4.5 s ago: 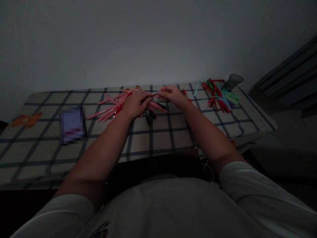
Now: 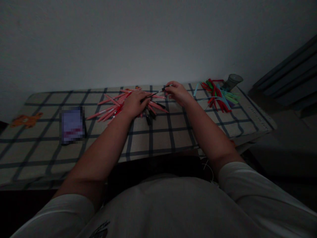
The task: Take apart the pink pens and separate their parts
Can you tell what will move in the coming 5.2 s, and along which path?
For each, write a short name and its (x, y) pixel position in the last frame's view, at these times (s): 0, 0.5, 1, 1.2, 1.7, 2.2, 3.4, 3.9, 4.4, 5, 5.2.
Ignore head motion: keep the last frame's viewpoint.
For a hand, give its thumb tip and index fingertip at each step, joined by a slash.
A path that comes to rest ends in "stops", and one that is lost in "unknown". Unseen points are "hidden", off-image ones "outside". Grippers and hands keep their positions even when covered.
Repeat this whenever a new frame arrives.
black pen grip and tip section: (165, 87) (165, 88) (165, 88) (164, 89) (163, 89) (161, 89) (157, 94) (155, 96) stops
right hand: (163, 89)/(166, 87) (162, 89)/(166, 87) (163, 90)/(166, 87) (162, 90)/(165, 88) (162, 89)/(163, 87) (160, 88)/(161, 87) (158, 97)/(158, 92) (156, 98)/(155, 97) (156, 96)/(158, 102) (157, 98)/(159, 99) (156, 96)/(161, 102)

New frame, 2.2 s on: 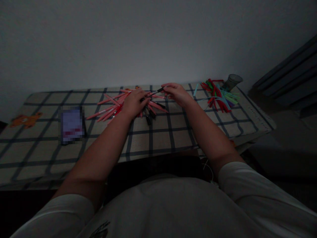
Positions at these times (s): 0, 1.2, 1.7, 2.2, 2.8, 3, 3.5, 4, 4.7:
black pen grip and tip section: (161, 89) (157, 94) (155, 96) stops
right hand: (160, 88)/(161, 87) (158, 97)/(158, 92) (156, 99)/(155, 97) (156, 96)/(157, 102) (157, 98)/(158, 99) (156, 96)/(160, 102) (156, 99)/(158, 98) (155, 95)/(161, 102) (156, 97)/(159, 100)

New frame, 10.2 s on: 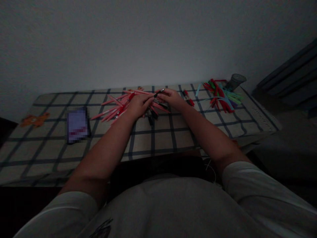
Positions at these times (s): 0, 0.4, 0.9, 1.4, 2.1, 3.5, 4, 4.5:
black pen body with refill: (152, 97) (170, 92) (186, 99) (188, 102) (188, 102) hidden hidden hidden
black pen grip and tip section: (159, 92) (177, 76) (181, 91) (182, 94) (183, 92) hidden hidden hidden
smartphone: (78, 125) (78, 125) (78, 125) (78, 125) (78, 125) (69, 134) (80, 123) (89, 110)
left hand: (153, 99)/(156, 96) (153, 99)/(156, 97) (154, 100)/(157, 99) (154, 100)/(156, 99) (154, 100)/(156, 99) (105, 109)/(81, 105) (99, 118)/(69, 115) (107, 107)/(71, 99)
right hand: (155, 95)/(156, 95) (172, 72)/(174, 81) (180, 95)/(182, 93) (183, 99)/(184, 93) (183, 97)/(186, 95) (175, 94)/(174, 91) stops

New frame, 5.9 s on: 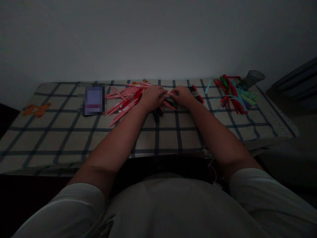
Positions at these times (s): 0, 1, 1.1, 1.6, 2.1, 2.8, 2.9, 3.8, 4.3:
pink pen: (167, 93) (166, 85) (166, 87) (165, 89) (165, 90) (164, 91) stops
left hand: (165, 97)/(168, 93) (160, 87)/(162, 87) (159, 89)/(161, 89) (163, 91)/(163, 88) (162, 92)/(163, 89) (162, 93)/(162, 91) (162, 94)/(161, 92) (163, 92)/(158, 92) (161, 94)/(159, 92)
right hand: (169, 95)/(169, 96) (170, 77)/(167, 88) (176, 72)/(171, 89) (166, 81)/(173, 93) (167, 82)/(173, 95) (167, 82)/(172, 96) (165, 83)/(172, 96) (163, 87)/(172, 95) (164, 86)/(172, 96)

